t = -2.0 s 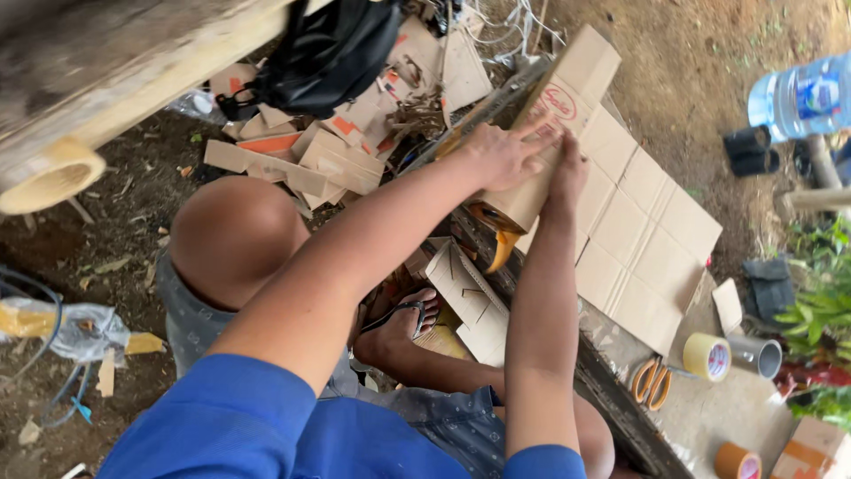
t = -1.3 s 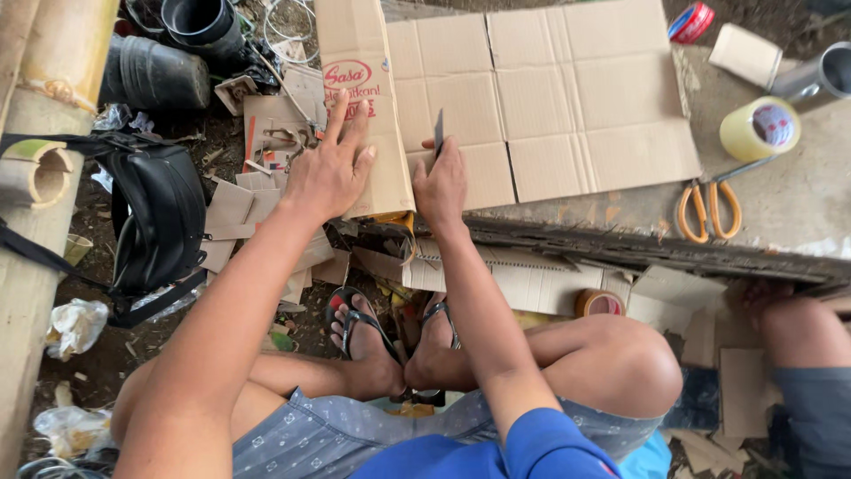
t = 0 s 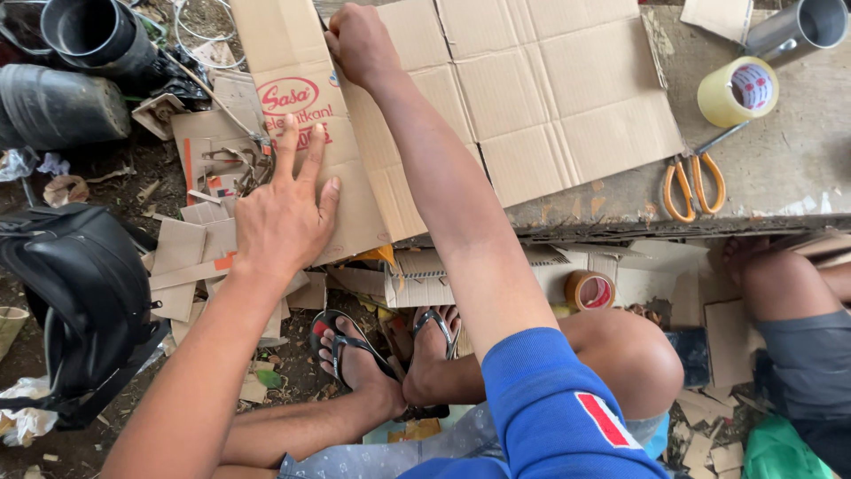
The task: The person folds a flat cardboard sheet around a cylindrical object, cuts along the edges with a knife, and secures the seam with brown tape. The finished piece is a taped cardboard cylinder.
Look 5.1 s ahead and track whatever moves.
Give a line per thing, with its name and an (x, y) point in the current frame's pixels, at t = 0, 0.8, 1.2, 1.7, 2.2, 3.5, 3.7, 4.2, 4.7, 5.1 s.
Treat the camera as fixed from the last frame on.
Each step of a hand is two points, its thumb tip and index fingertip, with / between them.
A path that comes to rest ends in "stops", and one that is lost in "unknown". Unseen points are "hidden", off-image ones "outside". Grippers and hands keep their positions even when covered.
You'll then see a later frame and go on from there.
printed cardboard sheet wrap: (326, 117) (357, 154) (369, 156) (340, 141) (358, 153) (378, 147) (384, 135) (327, 157) (350, 144) (379, 122)
small knife: (326, 27) (383, 177) (424, 280) (383, 139) hidden (421, 161) (443, 155) (397, 170) (401, 166) (412, 140)
left hand: (334, 182)/(319, 126) (340, 191)/(321, 134) (344, 187)/(326, 131) (344, 188)/(320, 134) (356, 174)/(316, 110) (363, 183)/(324, 161) (370, 204)/(335, 172) (337, 242)/(285, 198) (304, 100)/(253, 99) (332, 57)/(261, 46)
right hand: (329, 34)/(340, 42) (387, 185)/(391, 190) (438, 269)/(444, 270) (351, 161)/(390, 158) (385, 148)/(388, 166) (375, 200)/(421, 174) (396, 187)/(421, 173) (368, 194)/(380, 188) (379, 192)/(381, 184) (406, 169)/(403, 165)

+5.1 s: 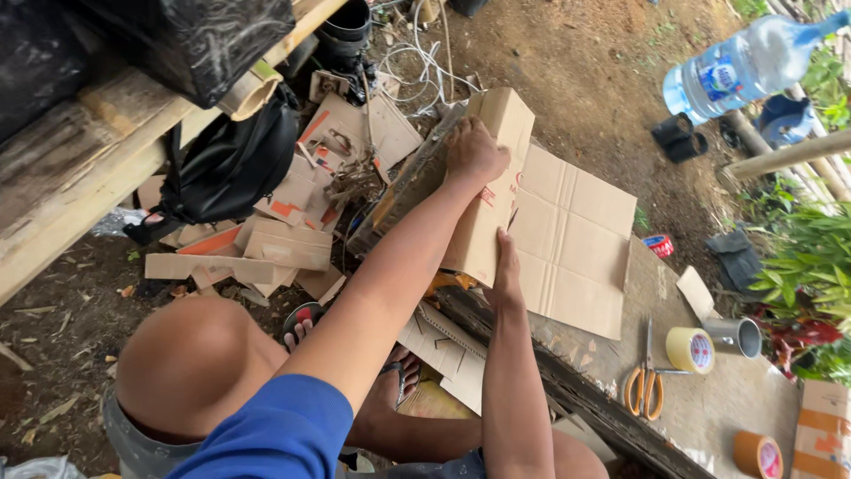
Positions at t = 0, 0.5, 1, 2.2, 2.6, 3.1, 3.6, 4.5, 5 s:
printed cardboard sheet wrap: (500, 197) (496, 190) (489, 186) (483, 196) (483, 191) (469, 181) (470, 177) (455, 181) (453, 178)
small knife: (512, 221) (511, 220) (509, 217) (488, 230) (487, 226) (521, 137) (530, 142) (521, 129) (513, 139)
left hand: (503, 147)/(470, 113) (469, 107)/(465, 122) (464, 115)/(465, 113) (481, 250)/(461, 178) (475, 248)/(459, 172) (479, 242)/(458, 168) (478, 238)/(455, 167) (468, 122)/(455, 109) (420, 99)/(441, 92)
right hand: (502, 233)/(486, 232) (501, 232)/(481, 228) (495, 229)/(481, 220) (472, 235)/(477, 236) (459, 239)/(488, 243) (494, 140)/(526, 152) (505, 122)/(504, 142) (484, 120)/(502, 137) (495, 120)/(493, 137)

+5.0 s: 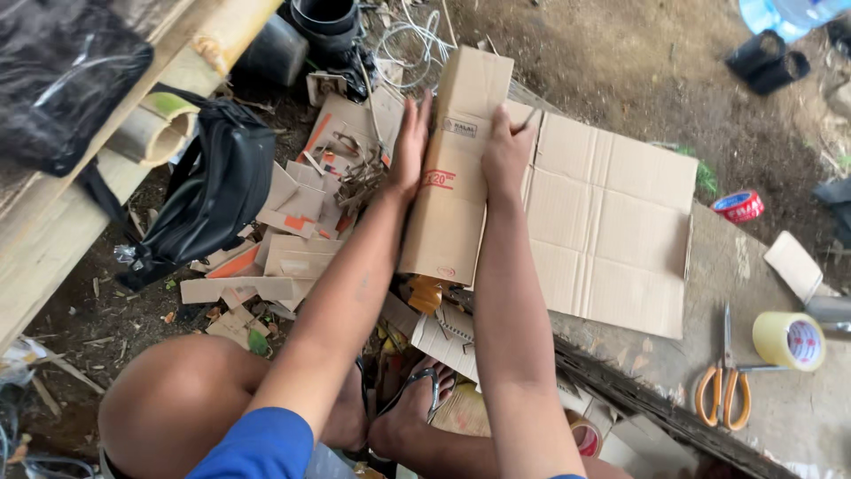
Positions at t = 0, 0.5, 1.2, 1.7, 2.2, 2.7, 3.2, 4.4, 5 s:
printed cardboard sheet wrap: (463, 173) (466, 184) (497, 174) (499, 169) (492, 163) (494, 177) (490, 192) (497, 165) (528, 174)
small knife: (528, 117) (528, 132) (520, 147) (523, 100) (510, 97) (502, 138) (486, 253) (542, 190) (552, 207)
left hand: (406, 97)/(435, 80) (457, 124)/(438, 85) (499, 179)/(491, 133) (495, 178)/(494, 135) (497, 173)/(494, 131) (495, 176)/(489, 134) (485, 172)/(482, 132) (446, 179)/(439, 137) (514, 207)/(512, 159)
right hand: (502, 100)/(505, 118) (503, 114)/(506, 136) (496, 169)/(524, 167) (528, 106)/(527, 114) (508, 100)/(510, 108) (500, 148)/(503, 151) (487, 263)/(486, 267) (519, 192)/(507, 205) (535, 212)/(543, 218)

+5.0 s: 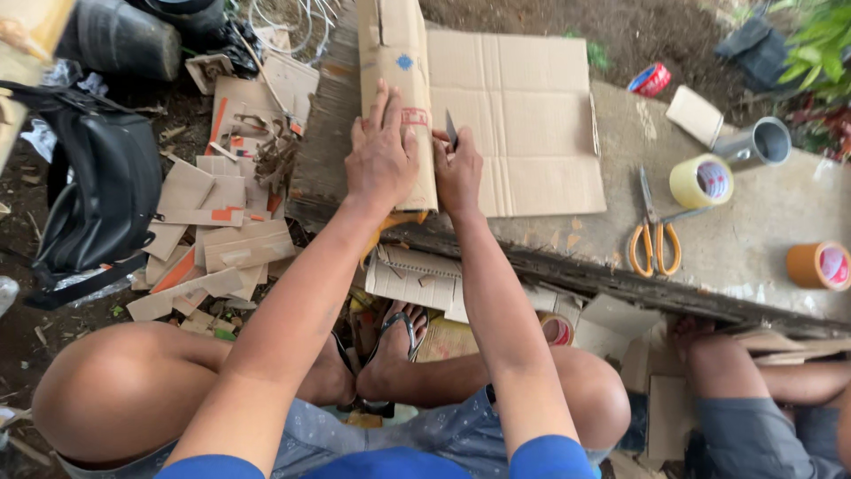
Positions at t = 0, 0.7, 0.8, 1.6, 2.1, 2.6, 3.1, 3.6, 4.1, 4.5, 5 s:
printed cardboard sheet wrap: (415, 104) (431, 116) (428, 122) (445, 104) (424, 104) (424, 104) (414, 101) (413, 99) (395, 108) (401, 105) (393, 113)
small knife: (451, 130) (470, 121) (464, 128) (508, 127) (448, 144) (476, 39) (457, 48) (482, 55) (437, 137) (469, 147) (426, 131)
left hand: (409, 138)/(393, 92) (414, 126)/(416, 93) (413, 127)/(396, 89) (447, 142)/(419, 111) (403, 150)/(403, 105) (417, 162)/(403, 102) (414, 159)/(398, 102) (416, 158)/(398, 98) (414, 172)/(370, 107) (404, 179)/(368, 103) (396, 157)/(371, 92)
right hand: (436, 140)/(447, 144) (434, 133)/(451, 152) (435, 132)/(451, 152) (476, 135)/(489, 150) (417, 152)/(431, 164) (451, 59)/(480, 55) (436, 58)/(465, 62) (449, 57)/(474, 73) (410, 150)/(430, 156) (448, 144)/(446, 149) (433, 152)/(425, 149)

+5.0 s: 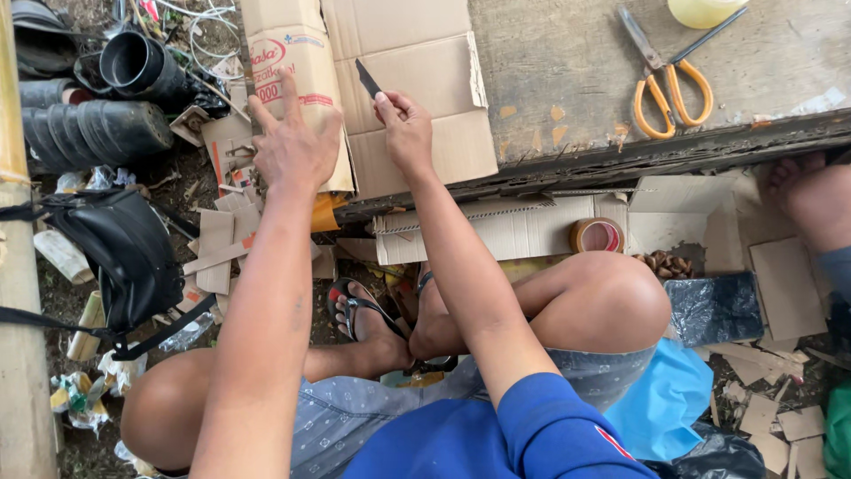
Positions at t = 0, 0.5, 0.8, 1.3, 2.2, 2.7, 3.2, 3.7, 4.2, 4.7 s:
printed cardboard sheet wrap: (312, 80) (325, 71) (320, 56) (315, 52) (299, 69) (309, 80) (307, 71) (334, 68) (335, 69) (346, 65)
small knife: (368, 81) (365, 3) outside outside (361, 34) (374, 141) (380, 62) (391, 61) (377, 43) (407, 43)
left hand: (337, 122)/(284, 70) (341, 107)/(299, 57) (350, 112)/(298, 47) (340, 117)/(285, 43) (323, 117)/(268, 51) (326, 123)/(265, 54) (341, 121)/(281, 55) (337, 119)/(255, 68) (314, 107)/(296, 73) (352, 93)/(293, 58)
right hand: (384, 98)/(379, 100) (369, 11)/(379, 18) outside/(368, 1) outside (363, 46)/(372, 53) (375, 152)/(386, 162) (397, 78)/(395, 106) (367, 69)/(393, 86) (348, 71)/(387, 84) (384, 64)/(408, 66)

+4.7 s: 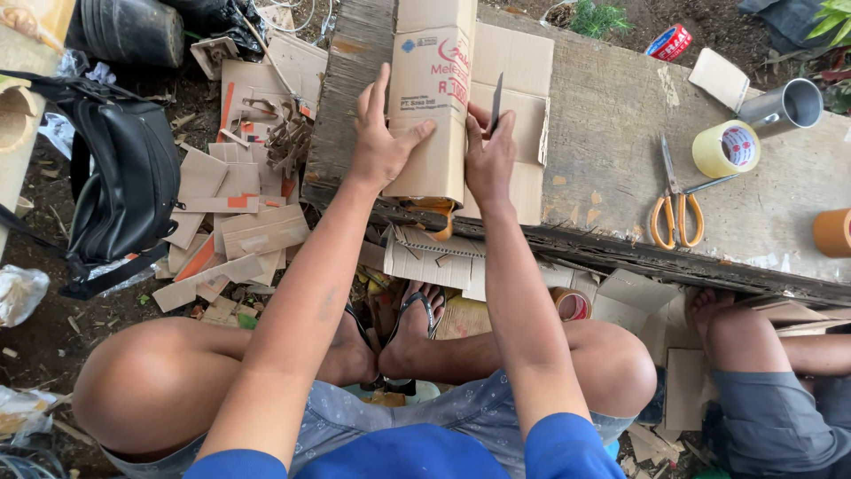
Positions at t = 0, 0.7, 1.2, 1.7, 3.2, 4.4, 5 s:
printed cardboard sheet wrap: (436, 96) (473, 104) (476, 105) (488, 96) (494, 99) (487, 95) (514, 91)
small knife: (496, 102) (516, 132) (509, 135) (526, 56) hidden (542, 111) (557, 119)
left hand: (434, 124)/(390, 68) (468, 138)/(473, 94) (481, 171)/(469, 95) (482, 151)/(474, 100) (491, 134)/(484, 88) (479, 137)/(472, 88) (531, 147)/(510, 75)
right hand: (472, 112)/(484, 119) (493, 131)/(494, 143) (487, 154)/(500, 151) (532, 63)/(528, 72) (489, 62)/(493, 66) (539, 128)/(519, 132) (550, 136)/(540, 149)

